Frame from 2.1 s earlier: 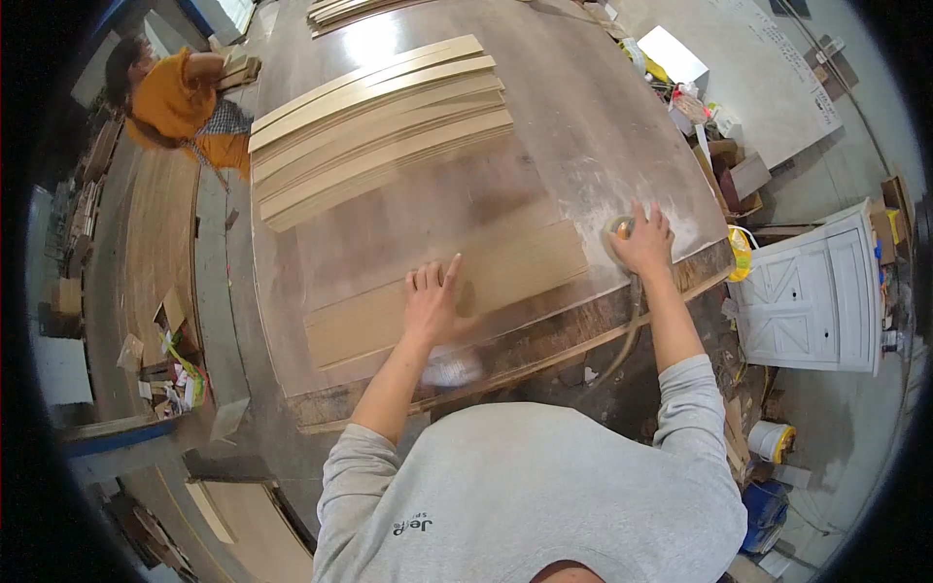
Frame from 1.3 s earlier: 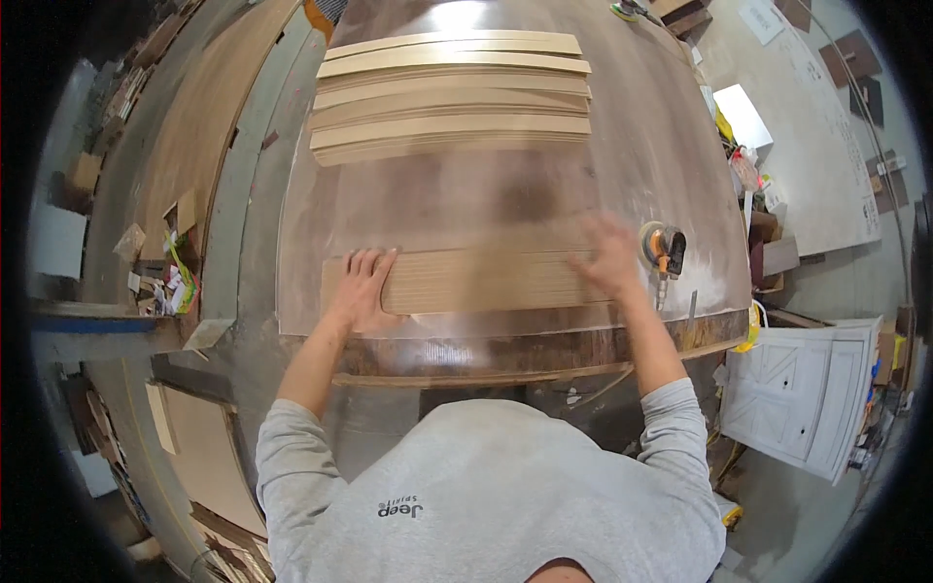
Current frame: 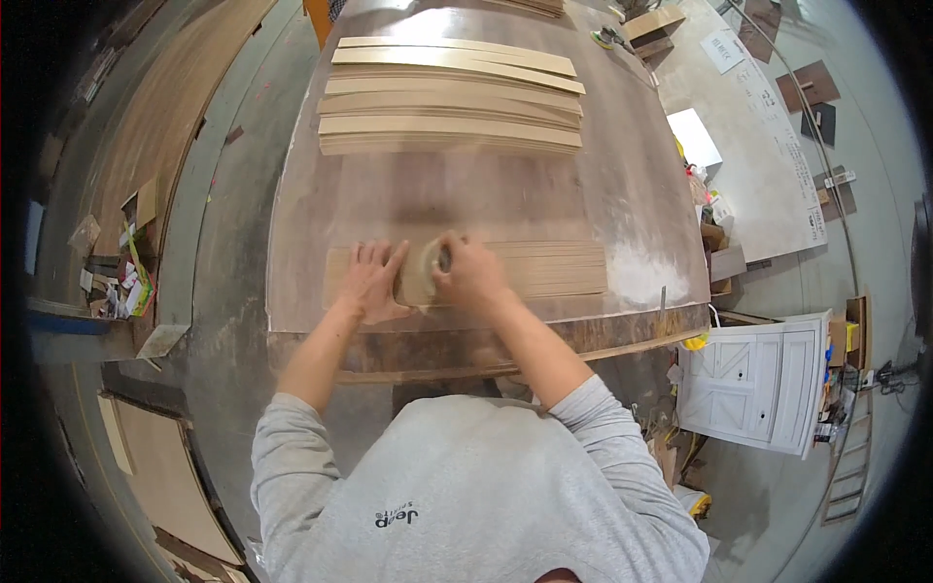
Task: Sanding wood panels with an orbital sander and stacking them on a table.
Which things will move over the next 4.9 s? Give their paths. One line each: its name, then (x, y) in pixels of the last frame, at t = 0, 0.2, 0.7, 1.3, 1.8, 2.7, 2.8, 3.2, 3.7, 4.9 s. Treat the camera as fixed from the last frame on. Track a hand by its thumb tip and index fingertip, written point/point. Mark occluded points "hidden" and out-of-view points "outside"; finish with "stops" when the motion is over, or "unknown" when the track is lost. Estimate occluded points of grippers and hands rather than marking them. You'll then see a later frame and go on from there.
orange and black orbital sander: (434, 265) (547, 252) (456, 252) (477, 245) (513, 261) (412, 270) (424, 270) (582, 283) (443, 258) (616, 247)
right hand: (438, 265)/(449, 244) (543, 238)/(560, 222) (451, 248)/(467, 227) (468, 242)/(484, 222) (503, 252)/(522, 235) (414, 274)/(429, 250) (421, 275)/(435, 251) (581, 272)/(601, 263) (437, 262)/(448, 239) (611, 242)/(623, 230)

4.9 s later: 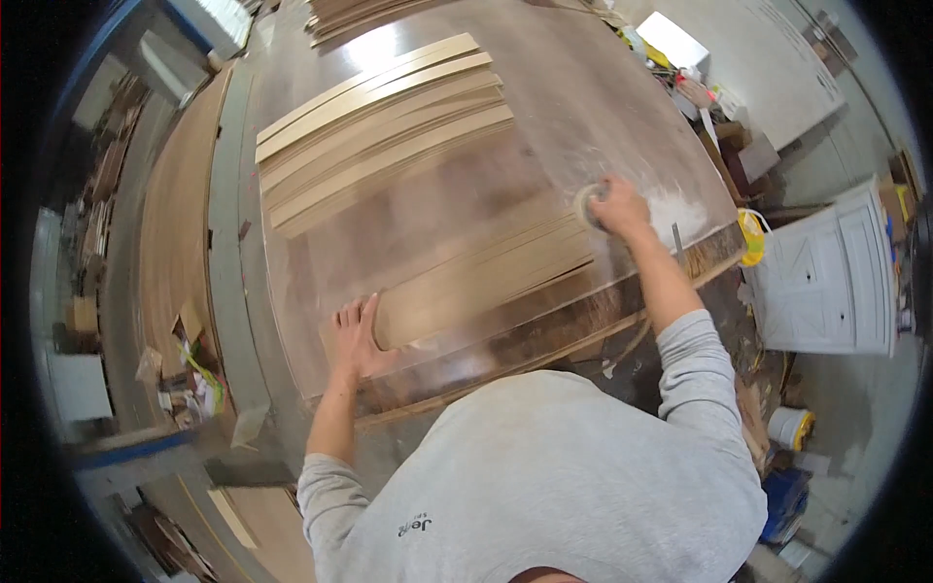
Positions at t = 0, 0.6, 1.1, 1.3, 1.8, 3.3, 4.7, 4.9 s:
orange and black orbital sander: (595, 204) (636, 186) (636, 186) (636, 186) (636, 186) (633, 182) (387, 327) (412, 319)
bundle of thin wood strips: (461, 283) (457, 295) (454, 289) (457, 296) (445, 288) (450, 310) stops
left hand: (399, 349)/(374, 294) (398, 356)/(375, 298) (522, 294)/(504, 241) (526, 302)/(504, 249) (499, 304)/(475, 250) (542, 284)/(524, 237) (585, 272)/(567, 238) (566, 271)/(544, 239)
right hand: (593, 199)/(605, 178) (547, 296)/(519, 242) (548, 283)/(520, 240) (546, 289)/(518, 246) (543, 289)/(512, 248) (627, 180)/(634, 153) (403, 313)/(386, 298) (440, 298)/(423, 282)

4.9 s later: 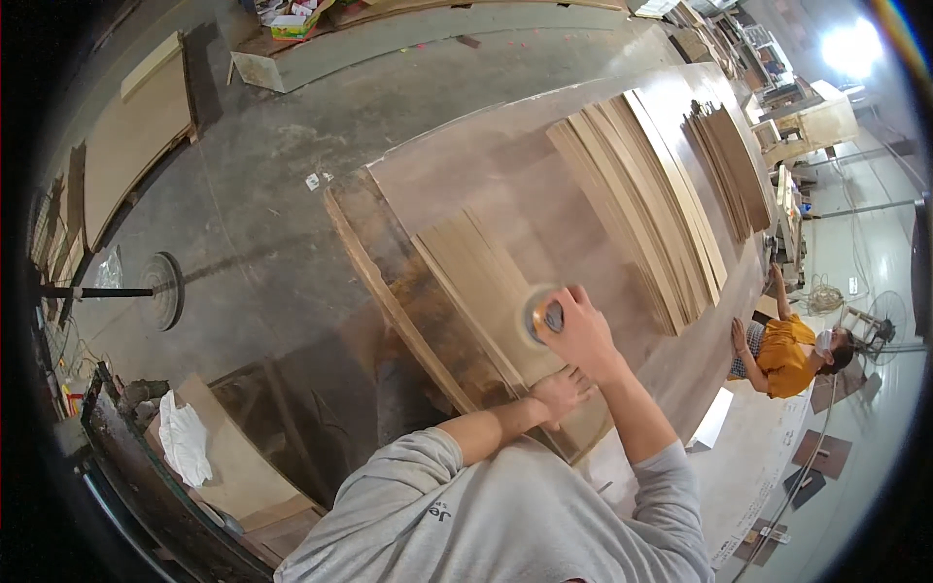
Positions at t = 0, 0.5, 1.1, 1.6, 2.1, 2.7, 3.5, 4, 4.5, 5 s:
orange and black orbital sander: (548, 316) (520, 301) (507, 299) (435, 261) (459, 226) (448, 231) (449, 196) (643, 310) (627, 435) (639, 422)
left hand: (562, 414)/(588, 388) (558, 410)/(587, 387) (564, 410)/(580, 390) (570, 371)/(582, 363) (556, 418)/(574, 386) (563, 406)/(578, 384) (555, 417)/(577, 390) (549, 417)/(585, 377) (539, 408)/(583, 366) (537, 409)/(585, 375)
right hand: (540, 321)/(550, 299) (511, 306)/(520, 285) (499, 307)/(506, 287) (434, 260)/(441, 237) (459, 227)/(469, 210) (448, 238)/(460, 215) (447, 196)/(460, 172) (637, 308)/(652, 295) (628, 432)/(639, 429) (544, 425)/(589, 393)

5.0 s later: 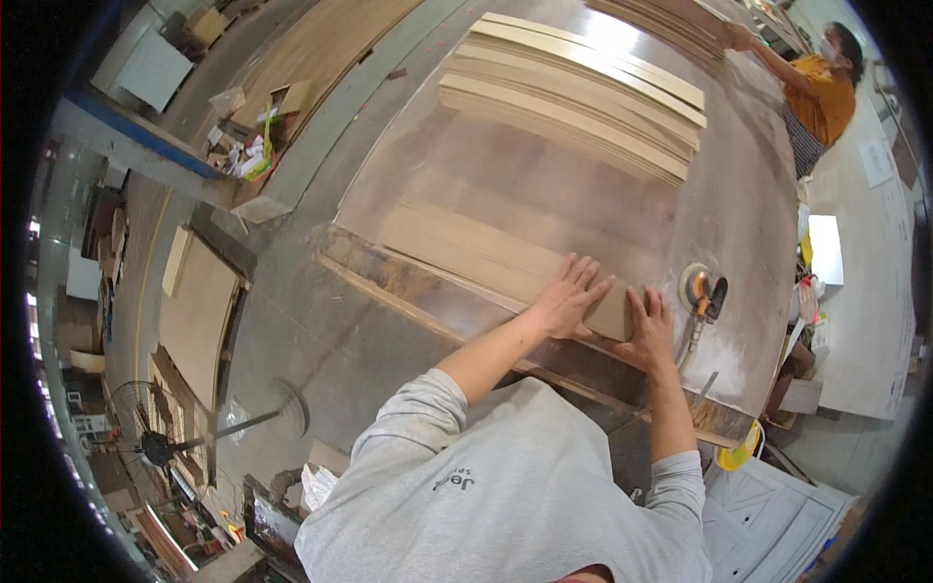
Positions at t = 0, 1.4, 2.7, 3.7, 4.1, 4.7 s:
orange and black orbital sander: (703, 291) (703, 291) (703, 291) (704, 274) (530, 253) (451, 270)
bundle of thin wood strips: (506, 267) (510, 286) (516, 271) (517, 261) stops
left hand: (589, 331)/(612, 273) (390, 258)/(417, 204) (503, 322)/(499, 280) (619, 337)/(634, 284) (630, 342)/(642, 293) (650, 315)/(650, 281)
right hand: (607, 343)/(633, 289) (634, 362)/(642, 303) (634, 349)/(641, 293) (710, 248)/(722, 244) (540, 263)/(535, 237) (458, 275)/(456, 252)

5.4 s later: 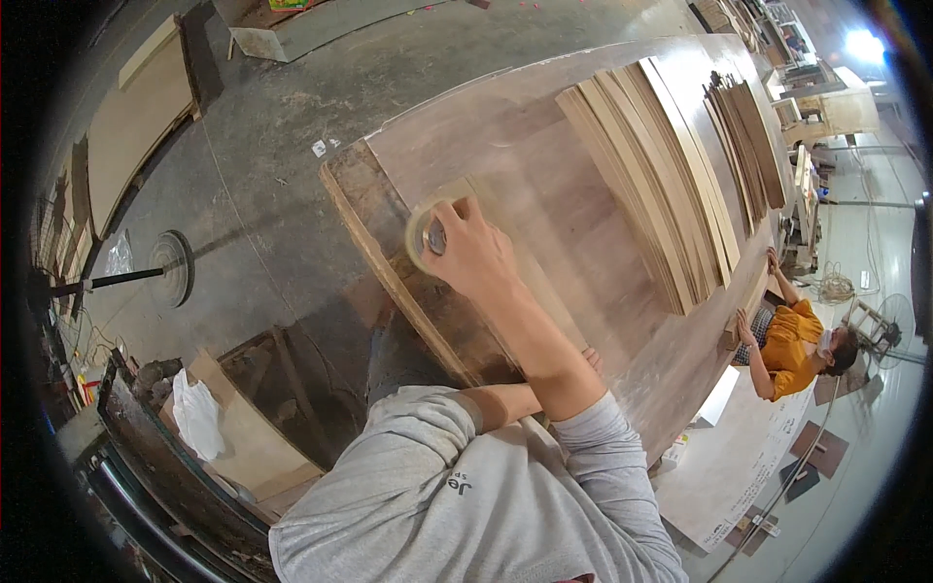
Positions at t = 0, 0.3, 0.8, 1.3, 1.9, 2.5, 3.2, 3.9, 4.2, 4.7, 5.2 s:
orange and black orbital sander: (433, 236) (508, 335) (436, 223) (633, 334) (627, 421) stops
bundle of thin wood strips: (518, 284) (518, 284) (518, 284) (518, 284) (518, 284) (500, 300) (495, 303) (420, 332) (435, 336) (436, 330) (455, 304)
left hand: (581, 389)/(597, 366) (577, 384)/(597, 365) (576, 390)/(590, 369) (547, 397)/(583, 364) (540, 388)/(583, 355) (487, 328)/(542, 291) (394, 203)/(464, 185) (370, 199)/(377, 189) (389, 194)/(391, 187) (404, 181)/(396, 168) (438, 161)/(431, 153)
right hand: (431, 244)/(441, 214) (503, 337)/(511, 312) (424, 231)/(433, 203) (626, 335)/(646, 325) (600, 410)/(636, 405) (559, 414)/(599, 379) (556, 413)/(595, 382) (534, 424)/(531, 416) (549, 425)/(543, 418) (568, 418)/(552, 414) (559, 395)/(569, 392)

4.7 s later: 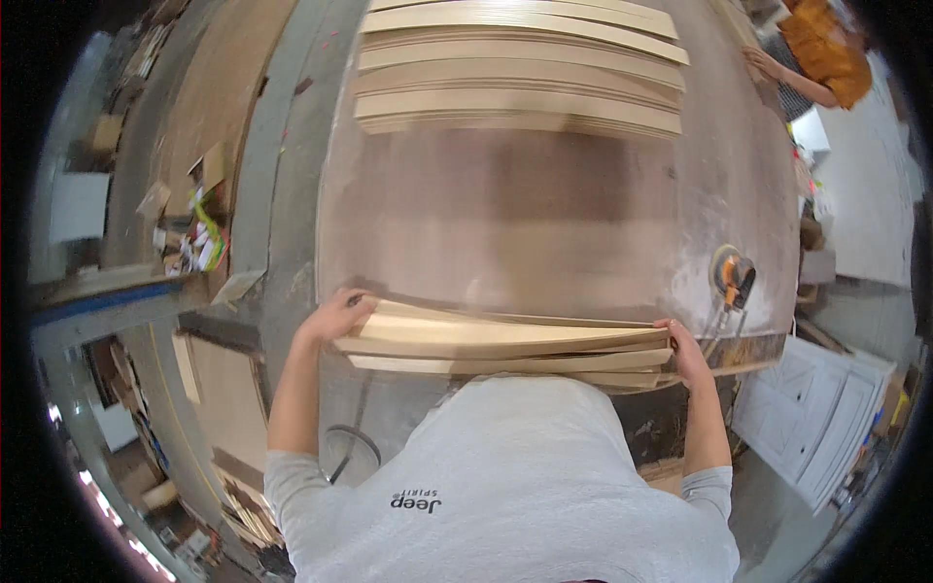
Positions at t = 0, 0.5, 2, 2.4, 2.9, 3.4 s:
bundle of thin wood strips: (507, 347) (500, 317) (514, 297) (512, 297) (514, 296) (513, 307)
left hand: (370, 303)/(364, 293) (372, 267)/(369, 259) (437, 278)/(435, 241) (441, 287)/(437, 261) (444, 269)/(441, 231) (454, 287)/(464, 246)
right hand: (670, 319)/(656, 324) (645, 307)/(655, 292) (556, 294)/(554, 264) (567, 254)/(568, 239) (567, 267)/(565, 252) (545, 323)/(551, 280)

